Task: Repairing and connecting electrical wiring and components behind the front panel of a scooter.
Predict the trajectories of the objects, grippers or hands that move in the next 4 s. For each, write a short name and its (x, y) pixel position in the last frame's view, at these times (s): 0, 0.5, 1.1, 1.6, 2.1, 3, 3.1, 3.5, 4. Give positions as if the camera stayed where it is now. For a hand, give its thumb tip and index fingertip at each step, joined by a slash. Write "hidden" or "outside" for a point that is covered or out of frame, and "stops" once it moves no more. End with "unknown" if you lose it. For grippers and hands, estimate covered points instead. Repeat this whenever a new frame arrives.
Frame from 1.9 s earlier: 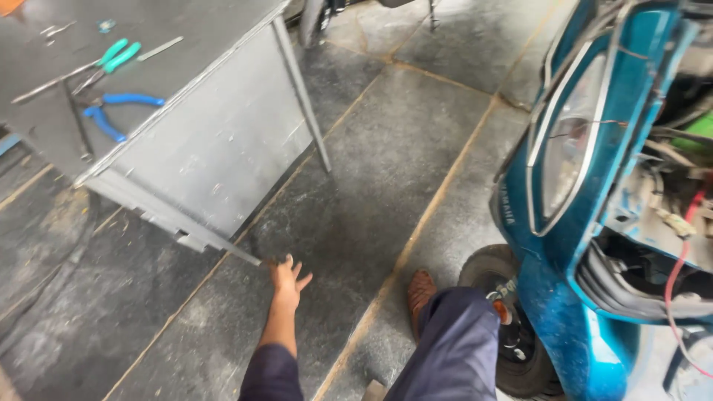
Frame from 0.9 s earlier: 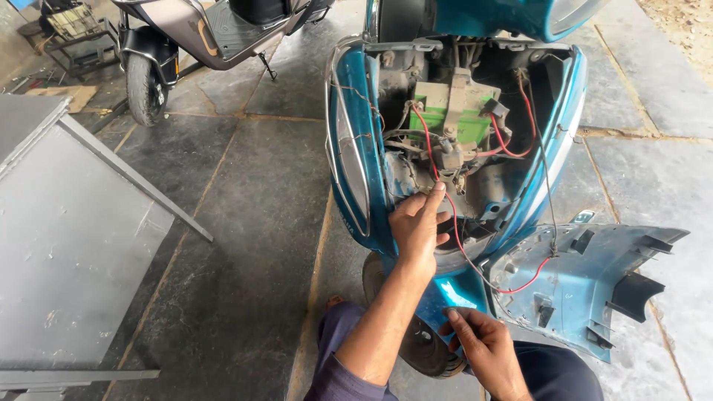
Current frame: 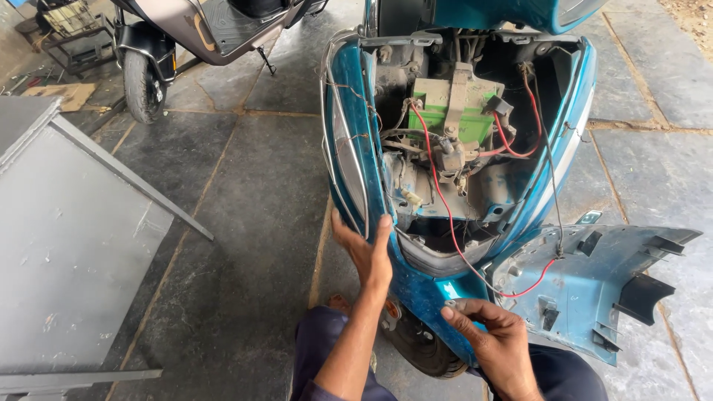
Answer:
flat silver metal wrench: (453, 305) (468, 199) hidden hidden (461, 163) (426, 230) (426, 231) (425, 231) (434, 277)
left hand: (384, 223)/(333, 216) (363, 245)/(375, 246) (405, 258)/(381, 231) (406, 260)/(379, 233) (404, 260)/(379, 233) (404, 258)/(380, 233) (403, 259)/(382, 234) (409, 255)/(382, 234) (429, 268)/(420, 255)
right hand: (450, 316)/(450, 309) (457, 206)/(459, 201) (429, 183)/(439, 172) (423, 179)/(410, 161) (424, 173)/(408, 155) (418, 247)/(428, 230) (414, 246)/(424, 226) (434, 253)/(435, 240) (447, 294)/(448, 281)

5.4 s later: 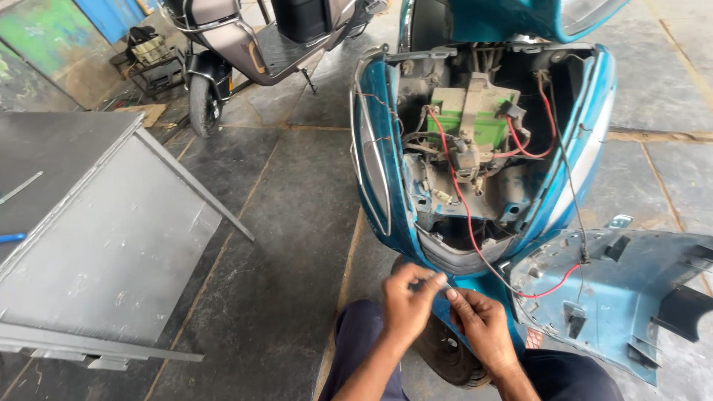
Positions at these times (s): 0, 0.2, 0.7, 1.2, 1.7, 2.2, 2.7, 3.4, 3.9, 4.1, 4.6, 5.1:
flat silver metal wrench: (444, 286) (446, 280) (442, 236) (445, 220) (422, 187) (422, 183) (423, 189) (421, 199) (430, 188) (430, 187) (432, 186) (432, 182)
left hand: (444, 278)/(436, 281) (441, 265)/(436, 268) (428, 214)/(428, 205) (422, 165)/(423, 143) (422, 164)/(423, 149) (424, 159)/(423, 147) (422, 157)/(425, 150) (417, 157)/(422, 151) (416, 159)/(420, 150) (419, 161)/(422, 149) (430, 163)/(428, 150) (425, 166)/(424, 150)
right hand: (451, 294)/(445, 302) (457, 292)/(445, 297) (450, 261)/(441, 264) (453, 232)/(446, 236) (439, 198)/(429, 206) (441, 201)/(434, 213) (436, 204)/(427, 209) (422, 218)/(437, 206) (430, 217)/(440, 197) (426, 212)/(435, 211) (431, 203)/(437, 212) (430, 203)/(443, 214)

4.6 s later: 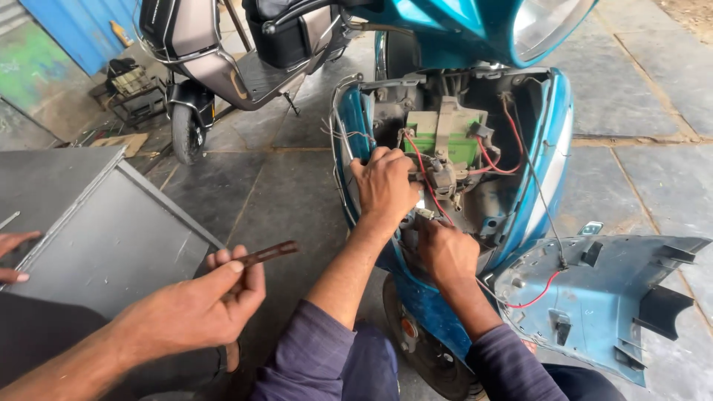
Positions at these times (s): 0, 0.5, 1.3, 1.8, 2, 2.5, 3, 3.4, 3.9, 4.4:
left hand: (417, 185)/(414, 173) (413, 189)/(411, 174) (403, 178)/(407, 175) (400, 179)/(404, 176) (401, 179)/(404, 174) (401, 177)/(404, 177) (406, 186)/(407, 175) (414, 186)/(407, 176) stops
right hand: (421, 224)/(428, 232) (421, 224)/(434, 233) (422, 224)/(433, 232) (414, 240)/(423, 236) (420, 228)/(426, 231) (417, 227)/(425, 230) (414, 226)/(431, 229) (415, 224)/(430, 223) (422, 219)/(429, 221) (425, 221)/(433, 233)

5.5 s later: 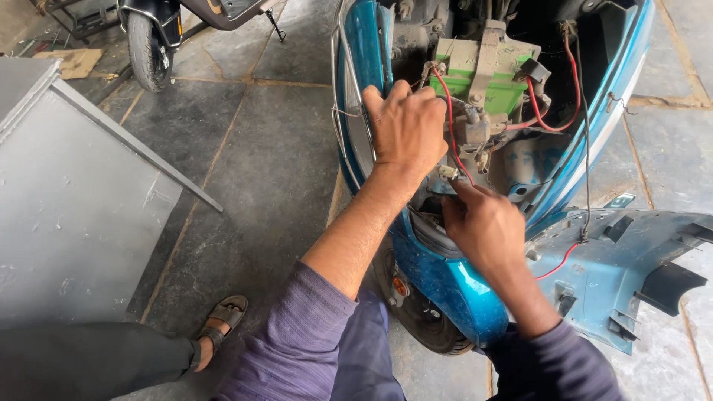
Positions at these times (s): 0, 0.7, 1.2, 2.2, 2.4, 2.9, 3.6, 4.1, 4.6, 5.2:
left hand: (429, 124)/(433, 126) (429, 122)/(433, 123) (434, 125)/(433, 125) (428, 136)/(434, 122) (431, 137)/(435, 121) (428, 137)/(432, 129) (429, 136)/(435, 128) (437, 131)/(442, 128) (447, 131)/(448, 126) (445, 127)/(447, 127)
right hand: (442, 206)/(451, 196) (451, 182)/(449, 191) (457, 176)/(450, 195) (454, 182)/(450, 200) (455, 182)/(451, 200) (453, 183)/(450, 200) (453, 180)/(450, 198) (453, 184)/(456, 198) stops

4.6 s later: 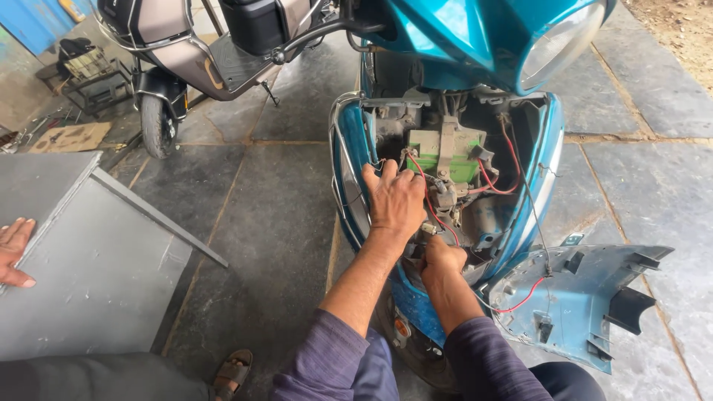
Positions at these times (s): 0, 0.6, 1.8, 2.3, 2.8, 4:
left hand: (415, 197)/(416, 193) (414, 193)/(415, 193) (426, 208)/(425, 196) stops
right hand: (429, 230)/(435, 243) (431, 233)/(440, 242) (438, 242)/(439, 252) (436, 244)/(437, 251) (433, 241)/(436, 250) (528, 185)/(552, 169)

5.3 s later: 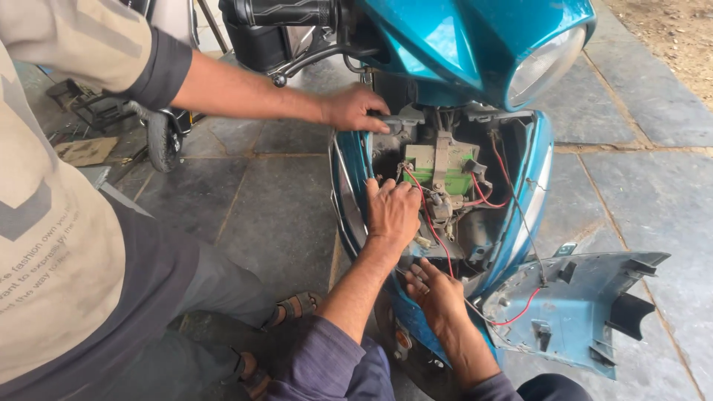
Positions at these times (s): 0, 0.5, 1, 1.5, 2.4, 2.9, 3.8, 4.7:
right hand: (428, 262)/(421, 262) (433, 247)/(428, 257) (424, 241)/(426, 252) stops

